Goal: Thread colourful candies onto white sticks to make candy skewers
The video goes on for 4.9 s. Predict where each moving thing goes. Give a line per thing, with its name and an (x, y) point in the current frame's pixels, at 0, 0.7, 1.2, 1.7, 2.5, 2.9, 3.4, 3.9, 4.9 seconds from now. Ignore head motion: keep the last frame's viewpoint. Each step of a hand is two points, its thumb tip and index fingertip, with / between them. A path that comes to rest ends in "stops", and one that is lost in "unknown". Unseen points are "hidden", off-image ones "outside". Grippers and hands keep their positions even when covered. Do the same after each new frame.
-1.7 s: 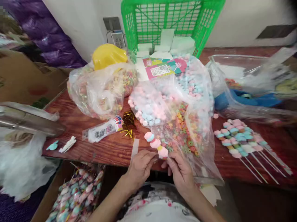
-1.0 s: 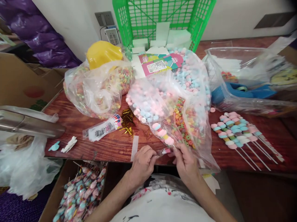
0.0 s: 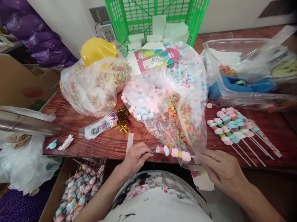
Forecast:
pink, blue and yellow candy skewer: (177, 154) (179, 156) (180, 161) (178, 160) (171, 158) (173, 162) (169, 157) (168, 167) (164, 151)
clear printed candy sleeve: (154, 150) (156, 154) (159, 158) (163, 158) (163, 157) (163, 163) (163, 158) (163, 168) (162, 149)
left hand: (152, 153)/(152, 155) (154, 157)/(153, 161) (150, 157)/(154, 165) (157, 160)/(159, 166) (169, 165)/(164, 160) (175, 191)/(168, 171) (170, 164)/(166, 159) (172, 208)/(179, 169) (165, 153)/(162, 154)
right hand: (206, 159)/(196, 159) (212, 161)/(198, 159) (209, 166)/(198, 164) (214, 162)/(202, 163) (202, 167)/(193, 165) (207, 165)/(197, 160) (197, 165)/(194, 171) (203, 170)/(193, 163) (194, 165)/(184, 163)

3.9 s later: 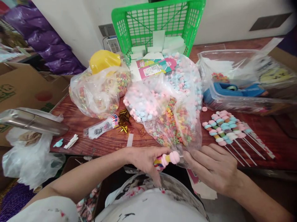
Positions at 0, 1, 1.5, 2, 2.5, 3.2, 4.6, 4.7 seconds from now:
pink, blue and yellow candy skewer: (162, 161) (160, 148) (155, 145) (155, 146) (155, 148) (146, 151) (146, 157) (144, 156)
clear printed candy sleeve: (158, 163) (158, 148) (155, 146) (154, 146) (154, 149) (146, 151) (146, 157) (144, 156)
left hand: (164, 196)/(173, 165) (161, 151)/(159, 152) (155, 150)/(157, 149) (153, 145)/(153, 146) (152, 150)/(150, 151) (160, 140)/(160, 151) (144, 137)/(148, 147) (147, 138)/(149, 147)
right hand: (192, 163)/(184, 157) (186, 160)/(177, 159) (175, 147)/(169, 149) (176, 147)/(166, 142) (179, 148)/(173, 154) (179, 139)/(172, 140) (151, 135)/(145, 134) (151, 133)/(148, 135)

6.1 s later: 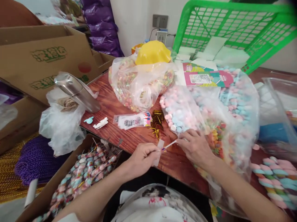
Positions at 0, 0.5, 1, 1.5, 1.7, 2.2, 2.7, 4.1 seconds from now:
pink, blue and yellow candy skewer: hidden (150, 163) (168, 169) (184, 177) (192, 182) (193, 203) (203, 167) hidden
clear printed candy sleeve: hidden (150, 163) (168, 169) (184, 177) (192, 182) (193, 203) (203, 167) hidden
gold twist tie: hidden hidden (175, 143) (197, 153) (207, 165) (220, 220) hidden hidden
left hand: (161, 152)/(159, 162) (162, 146)/(159, 155) (181, 154)/(176, 163) (201, 161)/(198, 169) (215, 175)/(202, 181) (229, 221)/(221, 221) (214, 180)/(221, 184) (120, 165)/(120, 166)
right hand: (181, 142)/(176, 143) (185, 135)/(183, 140) (188, 156)/(176, 151) (199, 164)/(197, 169) (209, 176)/(206, 179) outside (213, 181)/(206, 183) (184, 183)/(186, 194)

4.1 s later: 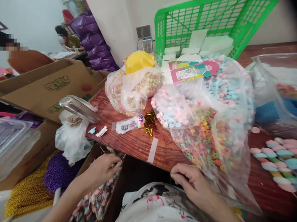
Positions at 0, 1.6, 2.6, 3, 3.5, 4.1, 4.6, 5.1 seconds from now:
pastel candy skewer with pink ends: hidden outside (204, 164) (199, 164) (193, 163) (196, 169) (213, 166) (203, 156)
clear printed candy sleeve: hidden (135, 124) (170, 153) (169, 154) (176, 157) (189, 171) (203, 170) (195, 156)
left hand: (117, 164)/(118, 166) (139, 126)/(137, 128) (168, 153)/(166, 156) (167, 154)/(165, 158) (172, 155)/(175, 151) (193, 178)/(191, 171) (197, 159)/(195, 165) (196, 146)/(197, 154)
right hand: (172, 174)/(175, 183) outside (236, 190)/(228, 183) (230, 187)/(221, 182) (224, 184)/(211, 178) (202, 171)/(197, 178) (212, 156)/(205, 143) (201, 150)/(197, 147)

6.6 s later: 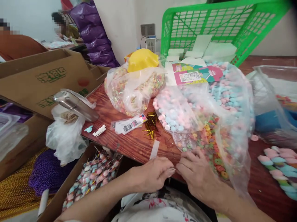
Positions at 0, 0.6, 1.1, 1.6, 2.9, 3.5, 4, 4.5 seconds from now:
pastel candy skewer with pink ends: (164, 177) (144, 156) (159, 157) (175, 157) (180, 190) (207, 144) (172, 162) hidden
clear printed candy sleeve: (164, 177) (144, 156) (159, 157) (175, 157) (180, 190) (207, 144) (172, 162) hidden
gold twist tie: hidden hidden (166, 144) (178, 145) hidden hidden hidden hidden
left hand: (177, 173)/(173, 182) (151, 150)/(151, 157) (166, 150)/(165, 159) (182, 151)/(179, 160) (198, 213)/(195, 205) (196, 145)/(198, 139) (181, 167)/(182, 156) (133, 142)/(134, 139)
right hand: (182, 166)/(180, 174) (172, 146)/(171, 150) (178, 153)/(171, 152) (187, 153)/(185, 151) (206, 211)/(199, 209) (216, 152)/(215, 160) (176, 161)/(175, 168) (169, 176)/(169, 185)

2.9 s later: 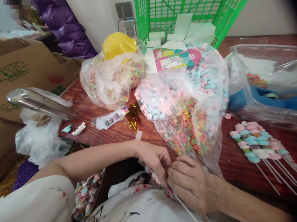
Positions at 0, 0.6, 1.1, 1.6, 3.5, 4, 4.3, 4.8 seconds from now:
pastel candy skewer with pink ends: (152, 174) (175, 128) (144, 151) hidden hidden hidden hidden hidden
blue, pink and white candy skewer: hidden (261, 147) (261, 147) hidden (247, 156) (220, 152) (203, 149) (176, 144)
clear printed candy sleeve: (152, 174) (175, 128) (144, 151) hidden hidden hidden hidden hidden
clear printed candy sleeve: hidden hidden hidden (107, 120) (154, 136) (159, 140) (157, 139) (155, 139)
left hand: (166, 191)/(166, 184) (166, 130)/(168, 124) (150, 154)/(153, 143) (112, 137)/(114, 133) (148, 135)/(149, 136) (152, 142)/(153, 145) (152, 140)/(148, 144) (151, 141)/(147, 143)
right hand: (172, 188)/(168, 187) (181, 134)/(181, 142) (147, 148)/(148, 155) (146, 163)/(146, 171) (273, 160)/(267, 167) unknown

